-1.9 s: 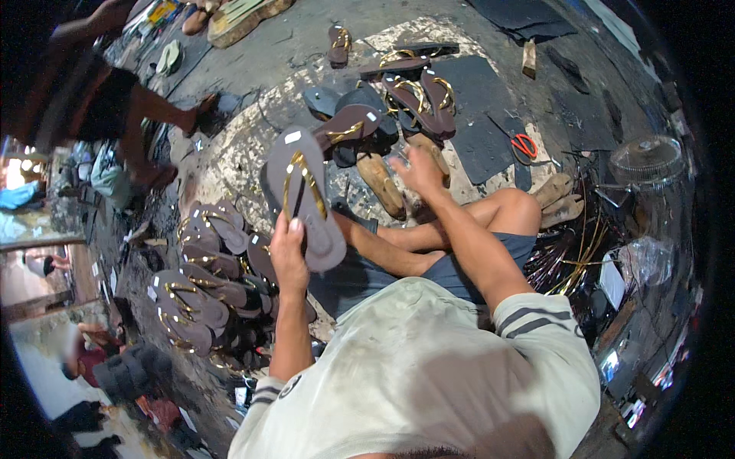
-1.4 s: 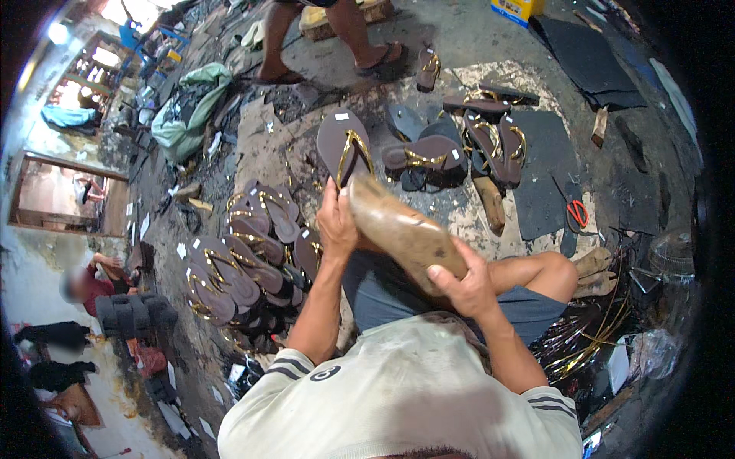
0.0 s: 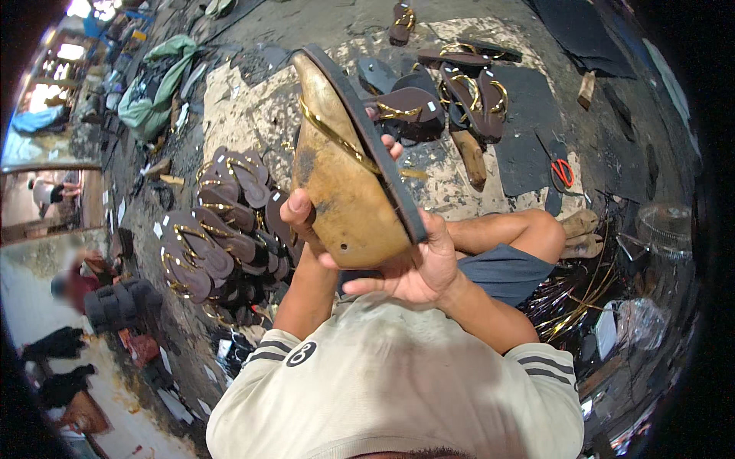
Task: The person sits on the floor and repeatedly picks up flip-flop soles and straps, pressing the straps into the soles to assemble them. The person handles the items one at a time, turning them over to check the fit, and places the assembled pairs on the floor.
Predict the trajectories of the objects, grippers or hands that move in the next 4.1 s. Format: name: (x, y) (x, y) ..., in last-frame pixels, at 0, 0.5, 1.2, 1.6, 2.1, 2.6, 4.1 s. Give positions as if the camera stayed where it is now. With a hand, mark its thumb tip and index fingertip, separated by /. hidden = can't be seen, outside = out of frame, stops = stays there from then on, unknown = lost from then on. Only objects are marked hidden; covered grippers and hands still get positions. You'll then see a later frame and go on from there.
brown flip-flop with gold straps: (365, 143) (368, 126) (272, 162) (243, 199) (245, 178) stops
wooden shoe last: (342, 178) (317, 174) (276, 168) (408, 163) (444, 172) stops
brown flip-flop with gold straps: hidden hidden hidden hidden (476, 84) (403, 112) (371, 168)
brown flip-flop with gold straps: (462, 96) (462, 96) (462, 96) (462, 96) (487, 81) (460, 104) (462, 81)
left hand: (302, 193)/(345, 117) (384, 188)/(357, 137) (302, 175)/(319, 129) (233, 186)/(231, 186) (255, 179)/(247, 165) (396, 136)/(408, 121) (392, 212)/(373, 170)
right hand: (410, 209)/(358, 200) (408, 196)/(407, 151) (379, 198)/(401, 139) (427, 185)/(435, 162) (504, 113)/(512, 112) (501, 147)/(502, 135) (424, 144)/(423, 134)

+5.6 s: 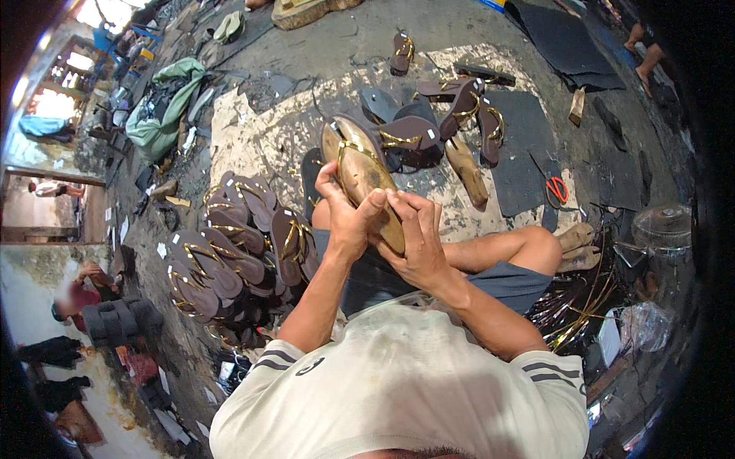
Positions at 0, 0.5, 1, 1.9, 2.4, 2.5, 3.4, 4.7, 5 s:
wooden shoe last: (365, 181) (366, 268) (365, 221) (361, 187) (360, 176) (388, 186) (448, 200) stops
brown flip-flop with gold straps: (361, 172) (388, 252) (372, 195) (377, 173) (304, 155) (256, 181) (253, 202) stops
brown flip-flop with gold straps: hidden hidden hidden hidden hidden hidden hidden (358, 191) (413, 254)
brown flip-flop with gold straps: (404, 135) (404, 135) (404, 135) (404, 135) (404, 135) (404, 135) (444, 114) (491, 120) (475, 138)
left hand: (373, 192)/(333, 164) (333, 293)/(338, 249) (314, 247)/(345, 164) (400, 243)/(356, 182) (284, 151)/(305, 154) (245, 175)/(247, 176) (440, 158)/(448, 121) (328, 169)/(327, 154) (401, 229)/(403, 219)
right hand: (379, 244)/(389, 196) (416, 282)/(410, 303) (421, 244)/(368, 259) (406, 220)/(405, 189) (390, 205)/(396, 179) (415, 210)/(423, 184) (465, 129)/(472, 124) (490, 152)/(516, 142) (415, 213)/(412, 199)

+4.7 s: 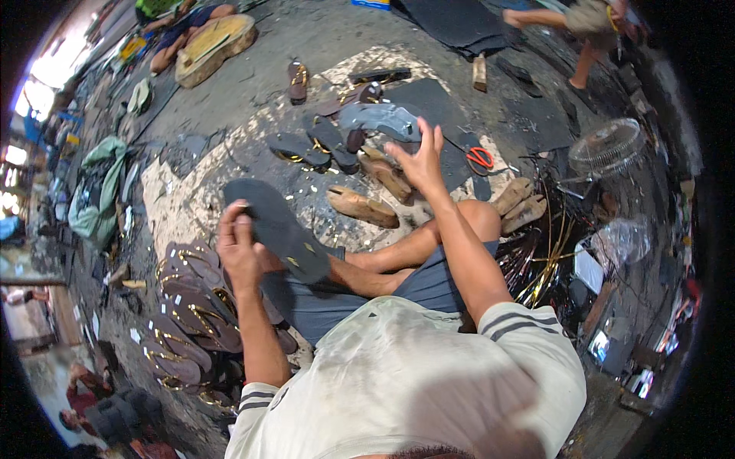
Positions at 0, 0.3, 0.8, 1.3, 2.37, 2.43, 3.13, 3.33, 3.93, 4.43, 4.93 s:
wooden shoe last: (363, 207) (363, 207) (363, 207) (355, 203) (289, 242) (288, 245) (277, 234) (280, 231) (315, 294) (222, 334) (357, 283)
brown flip-flop with gold straps: (277, 229) (343, 269) (346, 261) (267, 236) (238, 217) (232, 221) (251, 236) (255, 233) (318, 265) (219, 304) (314, 275)
brown flip-flop with gold straps: (379, 119) (374, 139) stops
left hand: (243, 218)/(239, 206) (325, 251)/(324, 241) (330, 242)/(304, 214) (275, 251)/(274, 240) (227, 234)/(204, 210) (239, 216)/(194, 196) (195, 219)/(207, 180) (207, 218)/(222, 185) (284, 316)/(273, 280) (249, 354)/(236, 289) (295, 287)/(299, 256)
right hand: (389, 149)/(412, 130) (330, 232)/(327, 219) (349, 235)/(335, 215) (366, 215)/(375, 201) (320, 276)/(319, 231) (319, 274)/(318, 229) (315, 277)/(316, 234) (311, 272)/(312, 231) (343, 271)/(335, 291) (401, 267)/(410, 293) (357, 187)/(319, 213)

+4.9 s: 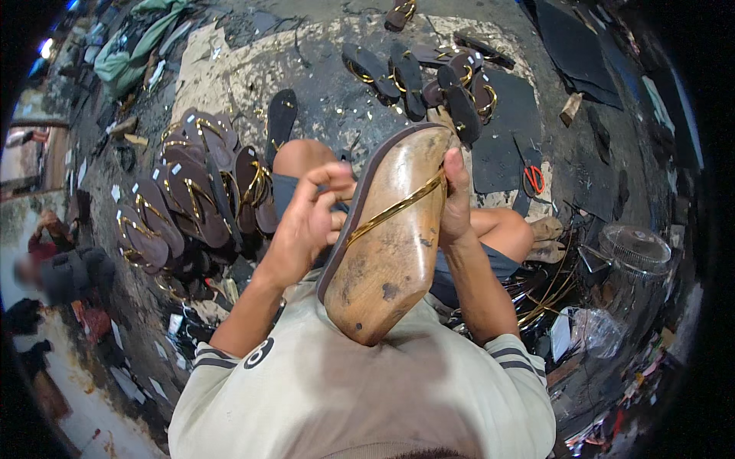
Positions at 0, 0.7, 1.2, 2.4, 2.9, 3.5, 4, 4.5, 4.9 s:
wooden shoe last: (388, 235) (387, 232) (356, 195) hidden (346, 130) (416, 144) stops
brown flip-flop with gold straps: (358, 207) (354, 204) (394, 156) (365, 108) (295, 100) (254, 111) (255, 123) stops
brown flip-flop with gold straps: (458, 103) (458, 103) (458, 103) (458, 103) (458, 103) (457, 103) (416, 179) (384, 217) (386, 177)
left hand: (339, 212)/(351, 177) (326, 252)/(334, 258) (336, 240)/(315, 120) (367, 176)/(332, 119) (272, 100)/(298, 94) (277, 131)/(271, 117) (413, 152)/(413, 97) (374, 183)/(367, 159) (392, 224)/(363, 153)
right hand: (457, 143)/(397, 145) (443, 139)/(396, 141) (426, 155)/(378, 147) (389, 164)/(386, 136) (358, 162)/(373, 126) (469, 134)/(478, 131) (434, 117)/(431, 99) (392, 184)/(386, 174) (398, 158)/(397, 151)

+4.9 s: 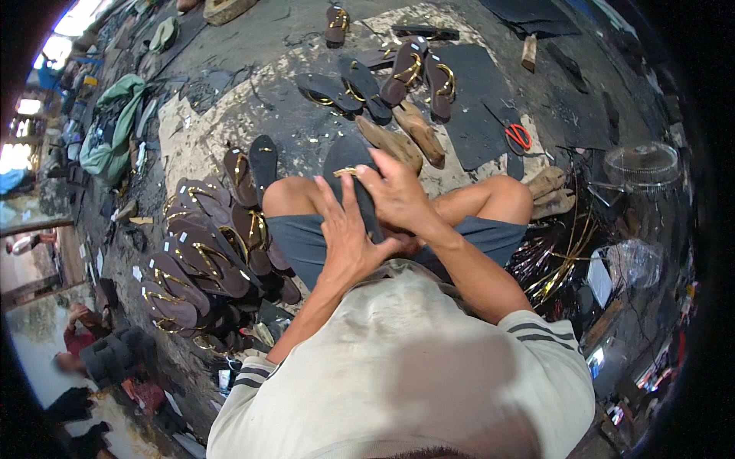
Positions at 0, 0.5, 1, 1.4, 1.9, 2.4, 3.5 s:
wooden shoe last: (420, 132) (413, 125) (332, 190) (311, 157) (293, 160) (328, 240) (364, 247)
brown flip-flop with gold straps: (354, 189) (302, 178) (259, 128) (241, 158) (244, 164) (301, 207) (278, 237)
left hand: (385, 229)/(333, 173) (301, 196)/(300, 178) (275, 164)/(271, 148) (219, 153)/(240, 120) (298, 165)/(254, 152) (278, 246)/(290, 207) (309, 239)/(354, 237)
right hand: (366, 166)/(365, 159) (416, 140)/(437, 124) (367, 212)/(365, 184) (336, 210)/(350, 158) (319, 222)/(321, 168) (381, 187)/(361, 203) (374, 137)/(327, 164)

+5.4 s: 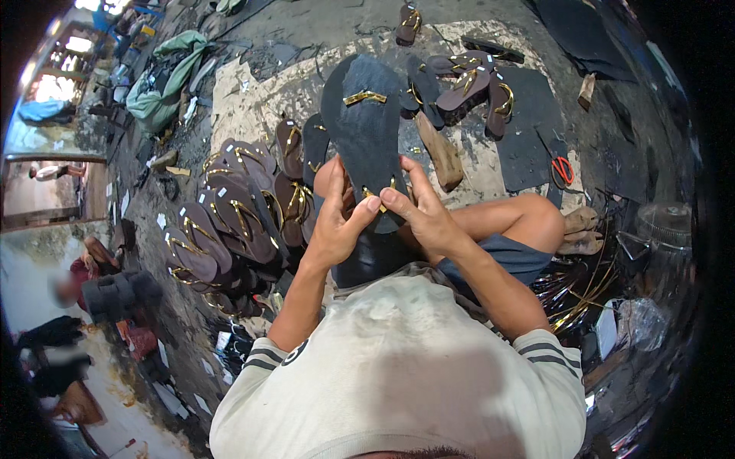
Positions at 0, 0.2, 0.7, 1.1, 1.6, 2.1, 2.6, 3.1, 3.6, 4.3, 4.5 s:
wooden shoe last: (439, 151) (439, 151) (439, 151) (439, 151) (439, 151) (439, 151) (439, 151) (443, 148) (437, 133) (381, 169) (369, 141)
wooden shoe last: hidden hidden (337, 154) (409, 147) stops
brown flip-flop with gold straps: (365, 138) (367, 136) (288, 139) (196, 239) hidden hidden hidden hidden hidden hidden hidden
brown flip-flop with gold straps: (500, 103) (500, 103) (500, 103) (500, 103) (494, 133) (408, 218) (392, 221) (339, 177) (315, 178) (333, 109) (339, 130)
left hand: (379, 200)/(353, 156) (381, 200)/(356, 156) (265, 146)/(292, 123) (183, 238)/(177, 238) (274, 160)/(269, 147) (413, 199)/(416, 175) (376, 188)/(356, 151) (347, 202)/(339, 177) (317, 194)/(311, 173) (341, 147)/(321, 121) (352, 169)/(339, 140)
right hand: (387, 194)/(394, 155) (394, 185)/(393, 156) (360, 183)/(367, 157) (428, 127)/(435, 124) (482, 120)/(481, 120) (418, 188)/(412, 169) (395, 192)/(389, 180) (454, 146)/(469, 149) (427, 143)/(443, 130) (396, 205)/(400, 176) (380, 193)/(402, 153)

